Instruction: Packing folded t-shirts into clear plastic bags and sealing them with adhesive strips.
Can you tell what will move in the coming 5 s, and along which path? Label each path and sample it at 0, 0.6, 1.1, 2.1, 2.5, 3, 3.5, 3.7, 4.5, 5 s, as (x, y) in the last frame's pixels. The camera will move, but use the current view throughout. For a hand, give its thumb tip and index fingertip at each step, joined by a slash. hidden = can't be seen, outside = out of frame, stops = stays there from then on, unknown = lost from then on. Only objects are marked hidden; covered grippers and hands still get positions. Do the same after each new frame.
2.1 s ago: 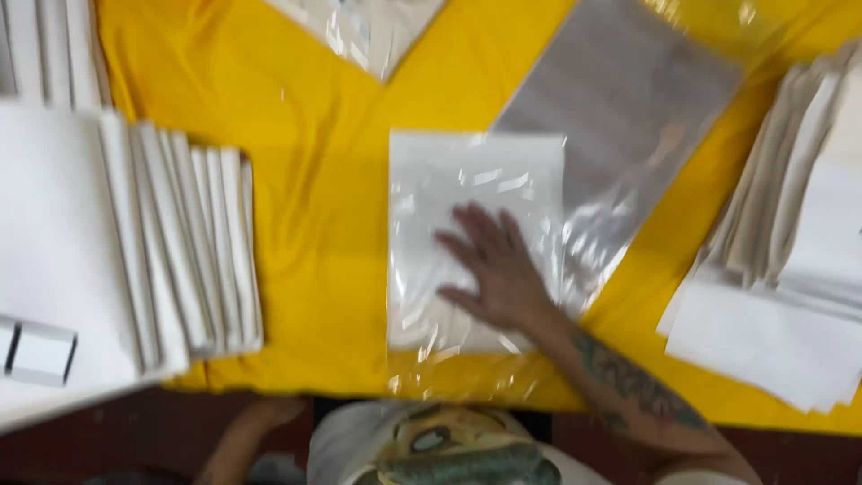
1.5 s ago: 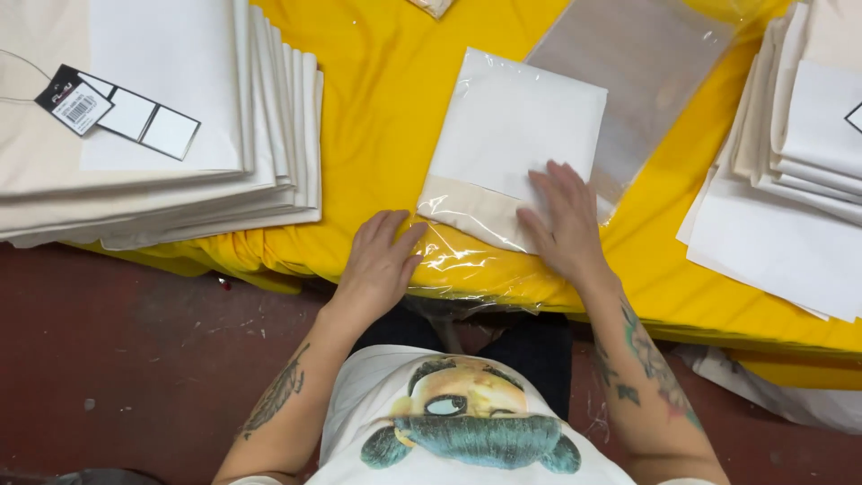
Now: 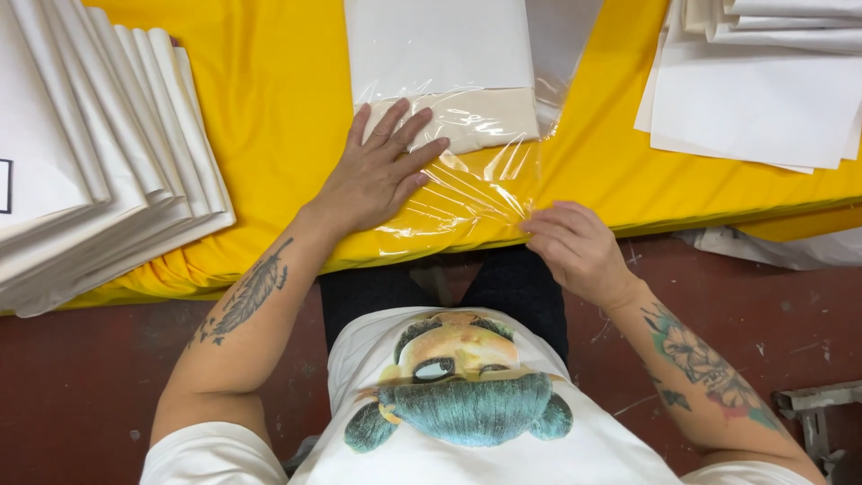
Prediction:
folded cream t-shirt in clear plastic bag: (442, 57) (440, 69) (439, 77) (442, 82) (438, 86) (438, 89) (447, 93) (449, 87) stops
left hand: (428, 174)/(444, 149) (416, 248)/(420, 230) (439, 194)/(436, 171) (486, 201)/(496, 169) (415, 259)/(424, 249) (380, 264)/(385, 234) (509, 170)/(533, 139) (519, 94)/(537, 64) (354, 201)/(382, 188) (379, 231)/(388, 217)
right hand: (524, 243)/(528, 242) (508, 237)/(511, 230) (502, 235)/(501, 230) (514, 256)/(505, 219) (500, 248)/(469, 226) (514, 267)/(483, 243) (520, 242)/(500, 206) (512, 242)/(500, 208) (528, 229)/(502, 201) (537, 199)/(514, 187)

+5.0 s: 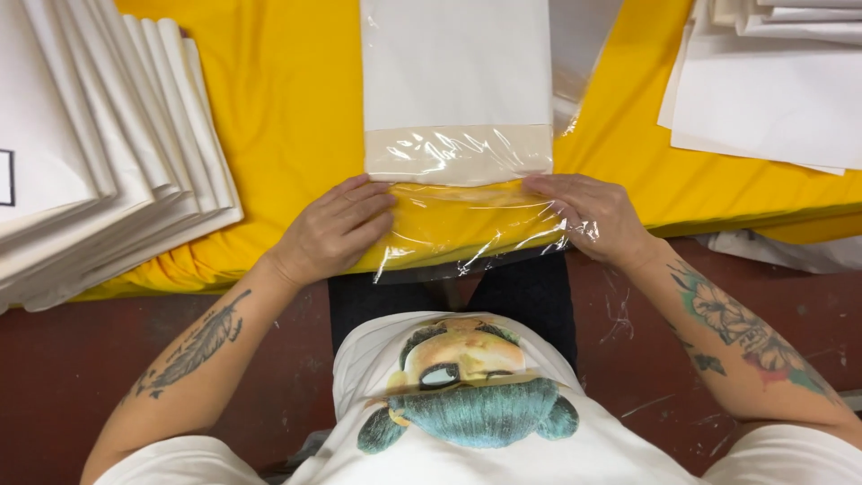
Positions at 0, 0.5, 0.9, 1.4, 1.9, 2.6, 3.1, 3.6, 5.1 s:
folded cream t-shirt in clear plastic bag: (457, 81) (456, 68) (454, 61) (463, 55) (470, 40) (456, 37) outside outside outside
folded cream t-shirt with paper insert and tags: (30, 128) (30, 128) (30, 128) (30, 128) (30, 128) (30, 128) (30, 128) (30, 128) outside
left hand: (389, 232)/(398, 218) (362, 138)/(366, 135) (347, 139)/(333, 149) (508, 165)/(524, 119) (489, 109)/(500, 70) (418, 134)/(445, 79) outside outside outside
right hand: (552, 200)/(528, 187) (560, 111)/(545, 126) (548, 95)/(546, 105) (551, 85)/(551, 106) (554, 82)/(558, 107) (515, 50)/(494, 64) (466, 16)/outside (483, 5)/outside outside/(17, 102)

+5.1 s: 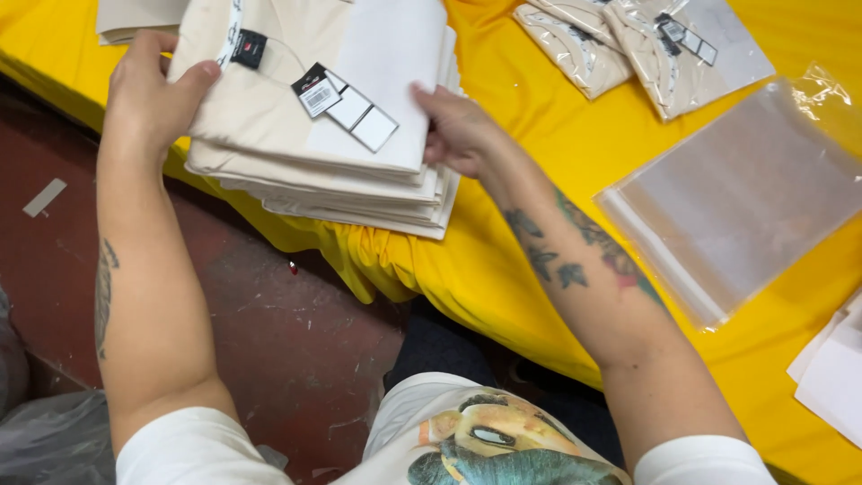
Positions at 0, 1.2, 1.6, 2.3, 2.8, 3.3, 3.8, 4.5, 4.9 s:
folded cream t-shirt with paper insert and tags: (312, 74) (568, 266) (597, 265) (597, 265) (597, 265) (597, 265) (597, 265) (584, 270) (584, 274)
clear plastic bag: (734, 202) (732, 203) (738, 203) (708, 212) (642, 209) (611, 180) (610, 212) (609, 194) (618, 188)
left hand: (209, 67)/(180, 55) (519, 275)/(515, 276) (671, 225)/(672, 222) (721, 185)/(719, 195) (635, 151)/(635, 147) (633, 150)/(623, 157) (611, 164)/(608, 165) (599, 159)/(586, 157) (575, 162)/(592, 161)
right hand: (409, 87)/(412, 101) (660, 233)/(675, 232) (678, 226)/(683, 230) (831, 216)/(794, 223) (757, 211)/(733, 222) (679, 234)/(678, 215) (704, 288)/(695, 284) (649, 290)/(648, 277) (651, 290)/(651, 280)

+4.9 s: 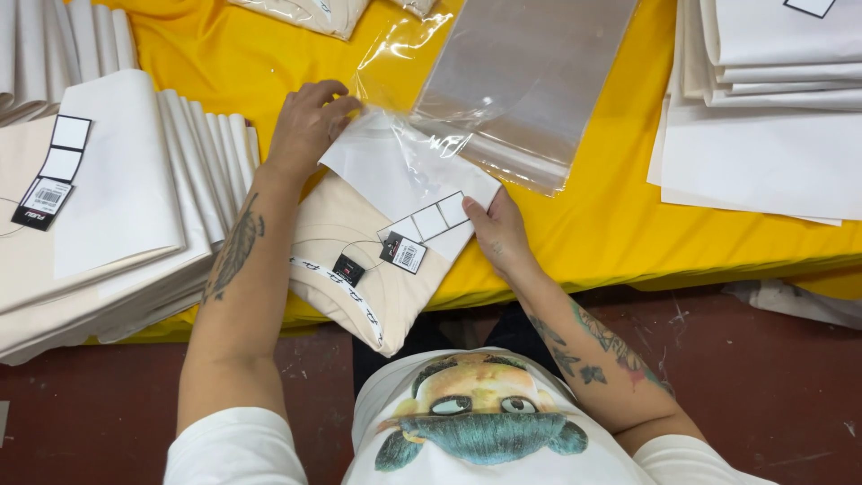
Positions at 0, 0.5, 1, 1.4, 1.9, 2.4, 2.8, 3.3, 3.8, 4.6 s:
folded cream t-shirt with paper insert and tags: (385, 229) (387, 235) (375, 236) (376, 233) (376, 230) (431, 209) (449, 208) (447, 209) (448, 214) (444, 209)
clear plastic bag: (415, 110) (419, 121) (419, 116) (419, 124) (422, 131) (457, 131) (474, 132) (469, 132) (469, 150) (453, 161)
left hand: (348, 117)/(358, 107) (395, 151)/(436, 128) (457, 134)/(452, 132) (463, 172)/(483, 145) (423, 196)/(455, 190) (381, 133)/(393, 118) (377, 120)/(383, 123) (364, 124)/(381, 99) (370, 155)/(375, 162) (433, 256)/(430, 241)
right hand: (467, 198)/(471, 184) (461, 195)/(475, 180) (451, 184)/(466, 160) (448, 173)/(480, 136) (455, 204)/(475, 183) (498, 173)/(520, 142) (524, 171)/(532, 137) (524, 171)/(522, 146) (524, 171)/(529, 148) (510, 199)/(513, 198)

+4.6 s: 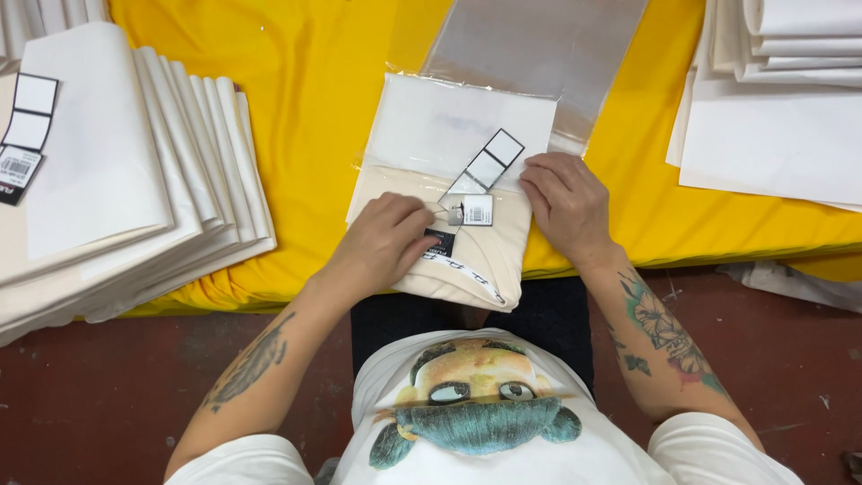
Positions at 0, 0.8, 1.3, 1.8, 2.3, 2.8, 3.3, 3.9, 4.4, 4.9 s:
folded cream t-shirt with paper insert and tags: (451, 189) (454, 195) (451, 188) (463, 176) (464, 172) (456, 149) (467, 105) (464, 104) (511, 88) (457, 82)
clear plastic bag: (461, 135) (472, 132) (467, 127) (485, 114) (486, 106) (463, 121) (465, 121) (463, 122) (503, 109) (451, 113)
left hand: (437, 237)/(434, 222) (463, 194)/(459, 186) (449, 303)/(460, 256) (449, 268)/(476, 246) (456, 261)/(475, 245) (456, 243)/(464, 233) (474, 185)/(496, 155) (454, 196)/(493, 147) (472, 171)/(507, 113) (455, 138)/(458, 129)
right hand: (521, 178)/(523, 176) (510, 182)/(514, 181) (482, 188)/(492, 175) (472, 193)/(476, 190) (416, 157)/(414, 147) (385, 179)/(378, 172) (378, 233)/(376, 232) (451, 272)/(416, 232) (479, 268)/(471, 261) (492, 225)/(558, 179)

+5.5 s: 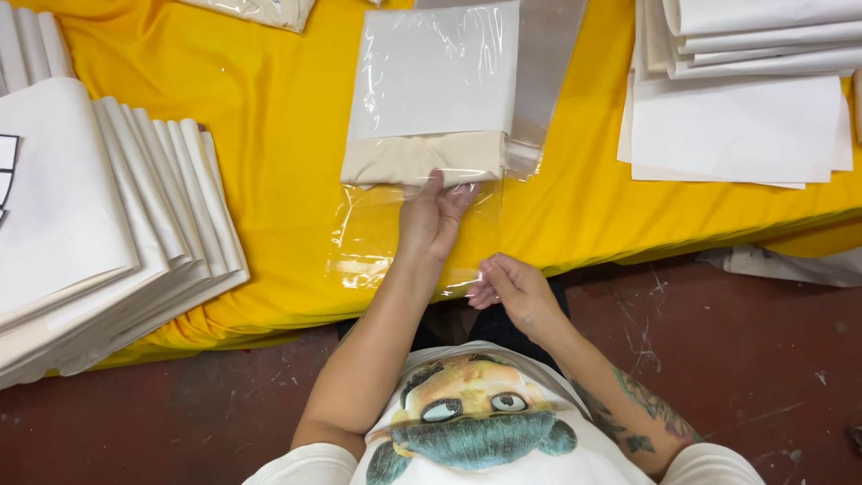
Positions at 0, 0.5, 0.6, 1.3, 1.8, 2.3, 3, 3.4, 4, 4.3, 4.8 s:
folded cream t-shirt with paper insert and tags: (431, 97) (443, 113) (444, 117) (405, 107) (402, 116) (407, 122) (405, 127) (405, 128) (405, 128) (406, 127) (426, 120)
clear plastic bag: (427, 137) (445, 153) (445, 159) (411, 151) (411, 161) (413, 163) (411, 166) (411, 168) (412, 170) (412, 169) (431, 156)
left hand: (434, 166)/(441, 160) (441, 196)/(449, 177) (438, 175)/(438, 135) (373, 249)/(374, 236) (365, 262)/(365, 260) (367, 259)/(371, 267) (382, 269)/(383, 256) (377, 266)/(384, 270) (273, 425)/(289, 394) (309, 406)/(310, 411) (395, 262)/(398, 235)
right hand: (485, 263)/(477, 285) (502, 203)/(520, 168) (460, 187)/(472, 128) (411, 210)/(407, 143) (409, 210)/(404, 142) (410, 212)/(405, 142) (413, 215)/(407, 142) (412, 214)/(406, 142) (447, 170)/(431, 133) (530, 196)/(501, 179) (514, 237)/(494, 226)

